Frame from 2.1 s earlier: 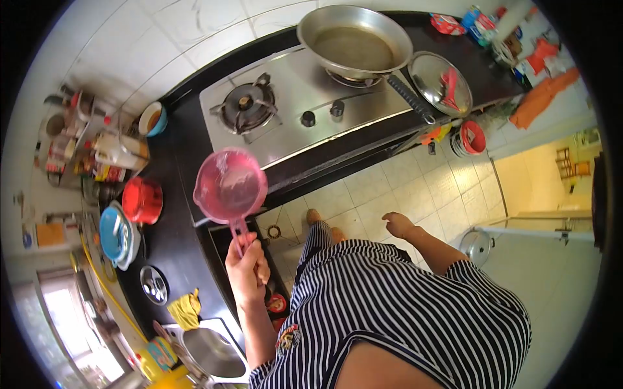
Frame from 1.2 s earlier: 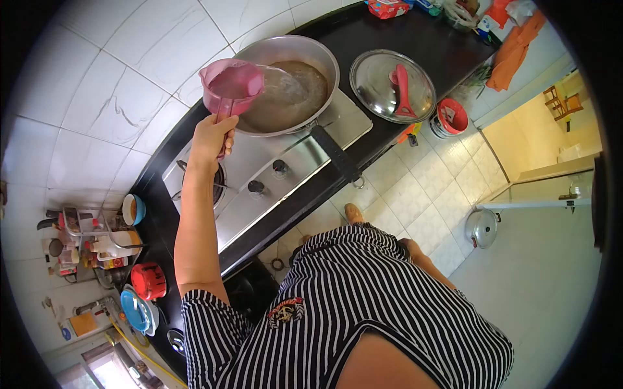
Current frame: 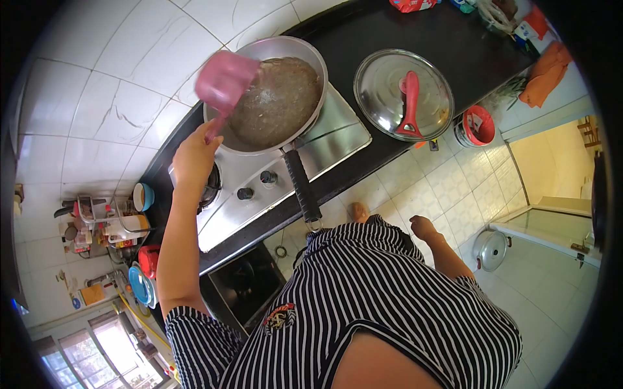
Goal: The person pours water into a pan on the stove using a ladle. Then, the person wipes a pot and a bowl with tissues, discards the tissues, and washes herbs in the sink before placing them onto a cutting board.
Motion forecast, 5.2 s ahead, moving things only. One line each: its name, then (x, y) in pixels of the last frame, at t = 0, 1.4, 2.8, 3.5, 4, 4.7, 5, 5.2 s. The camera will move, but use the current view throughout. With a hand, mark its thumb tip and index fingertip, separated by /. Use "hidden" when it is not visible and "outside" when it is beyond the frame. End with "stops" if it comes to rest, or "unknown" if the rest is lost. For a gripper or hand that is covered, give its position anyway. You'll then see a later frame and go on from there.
pink plastic water ladle: (226, 84) (462, 49) stops
steel lid with red handle: (403, 95) (403, 95) (258, 101) (242, 112) stops
red saucepan with black handle: (150, 261) (150, 261) (150, 261) (150, 261) (150, 261) (157, 259) (156, 283) (161, 310)
left hand: (215, 137)/(211, 120) (230, 244)/(222, 234) (250, 270)/(246, 262) (217, 301)/(216, 295) (170, 287)/(163, 289) (175, 282)/(174, 287) (178, 300)/(184, 301) (184, 323)/(186, 322)
right hand: (413, 223)/(410, 220) (473, 70)/(464, 73) (264, 93)/(238, 68) (234, 94)/(210, 69) (226, 273)/(218, 265) (222, 259)/(218, 254) (208, 264)/(204, 260) (200, 269)/(197, 267)

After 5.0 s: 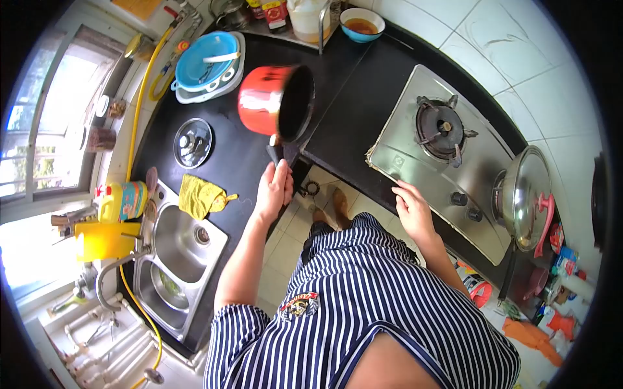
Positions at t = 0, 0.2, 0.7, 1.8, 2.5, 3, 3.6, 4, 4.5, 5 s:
red saucepan with black handle: (276, 102) (244, 142) (225, 182) hidden (226, 147) (226, 147) (226, 147) (221, 143) (234, 155) (241, 150)
white tissue: hidden hidden hidden outside (301, 388) (275, 375) (208, 331) (255, 152) (198, 145) (244, 134)
left hand: (281, 160)/(285, 170) (256, 199)/(272, 206) (244, 228)/(257, 230) outside outside/(306, 388) outside (210, 332)/(209, 318) (215, 221)/(221, 211) (239, 211)/(249, 212) (244, 208)/(254, 207)
right hand: (398, 198)/(396, 189) (377, 185)/(373, 177) (344, 194)/(337, 187) (237, 204)/(235, 215) (247, 277)/(255, 279) (222, 318)/(231, 314) (221, 331)/(195, 331) (267, 143)/(268, 136) (195, 138)/(192, 139) (255, 129)/(252, 127)

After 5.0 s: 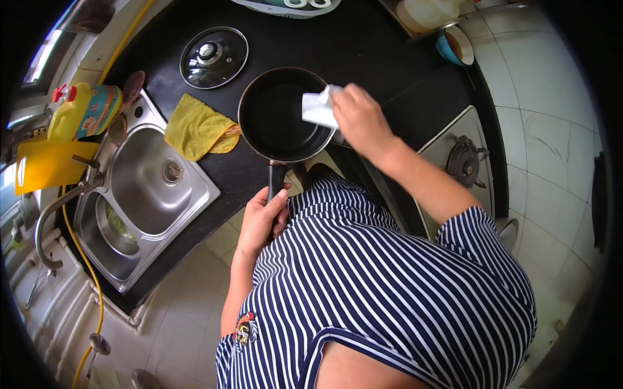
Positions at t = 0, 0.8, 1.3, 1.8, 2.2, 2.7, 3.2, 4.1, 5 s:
red saucepan with black handle: (288, 115) (283, 109) (284, 112) (288, 110) (285, 108) (283, 106) (291, 112) (284, 80) (283, 82)
white tissue: (320, 107) (257, 151) (296, 95) (307, 89) (303, 91) (276, 145) (293, 81) (371, 73) (368, 83)
blue bowl with white interior: (455, 46) (455, 46) (455, 46) (455, 46) (455, 46) (455, 46) (455, 46) (455, 46) (455, 68)
left hand: (285, 190)/(291, 189) (283, 189)/(288, 190) (285, 188)/(288, 191) (285, 187)/(284, 194) (280, 187)/(281, 198) (286, 188)/(285, 194) (286, 190)/(284, 201) (270, 154)/(279, 161) (224, 158)/(230, 155)
right hand: (336, 108)/(333, 104) (269, 164)/(264, 167) (274, 99)/(271, 97) (300, 125)/(297, 124) (304, 112)/(300, 107) (279, 143)/(278, 140) (301, 93)/(302, 87) (397, 69)/(396, 69) (460, 82)/(457, 77)

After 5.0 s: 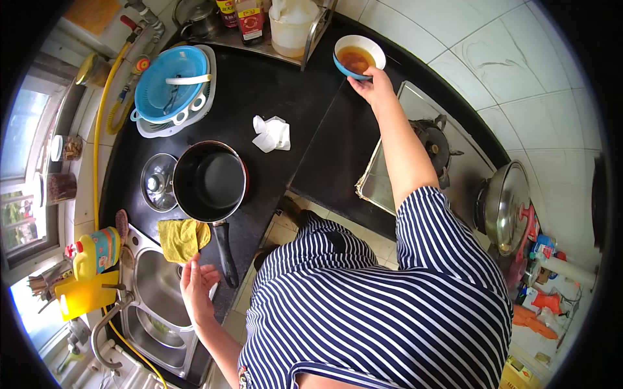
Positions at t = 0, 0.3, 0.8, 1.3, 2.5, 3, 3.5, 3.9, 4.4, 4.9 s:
blue bowl with white interior: (358, 57) (362, 90) (299, 139) (228, 148) (187, 160) (185, 164) (184, 169) (181, 174) (179, 178) (178, 184)
left hand: (193, 261)/(200, 255) (196, 248)/(202, 242) (214, 255)/(221, 247) (199, 252)/(184, 245) (216, 261)/(193, 252) unknown
right hand: (364, 70)/(363, 66) (377, 110)/(368, 106) (328, 153)/(326, 131) (248, 157)/(258, 123) (204, 179)/(204, 118) (198, 184)/(203, 124) (200, 189)/(199, 130) (198, 195)/(192, 134) (195, 200)/(188, 138) (197, 207)/(186, 146)

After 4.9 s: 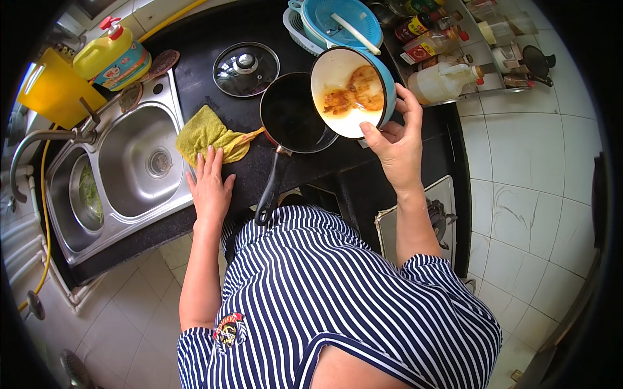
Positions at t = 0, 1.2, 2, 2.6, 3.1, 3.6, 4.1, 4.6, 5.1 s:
blue bowl with white interior: (352, 92) (337, 94) stops
left hand: (230, 177)/(218, 150) (289, 163)/(293, 121) (290, 150)/(304, 112) (295, 148)/(310, 110) (296, 147)/(312, 109) stops
right hand: (362, 124)/(396, 87) (346, 128)/(383, 87) (344, 131)/(382, 88) (344, 129)/(382, 85) (344, 129)/(382, 83) (343, 130)/(381, 84) (343, 132)/(381, 84) stops

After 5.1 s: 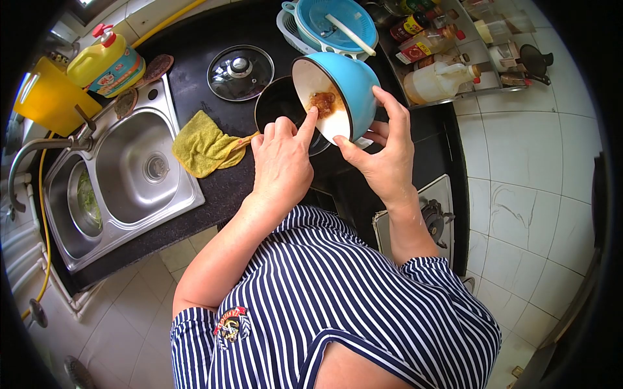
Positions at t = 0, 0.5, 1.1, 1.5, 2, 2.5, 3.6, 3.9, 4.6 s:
right hand: (337, 140)/(376, 89) (336, 141)/(376, 90) (336, 145)/(376, 93) (337, 147)/(376, 96) (338, 151)/(377, 101) (340, 153)/(379, 102) (338, 148)/(376, 94) (335, 148)/(373, 93) (331, 148)/(367, 92)

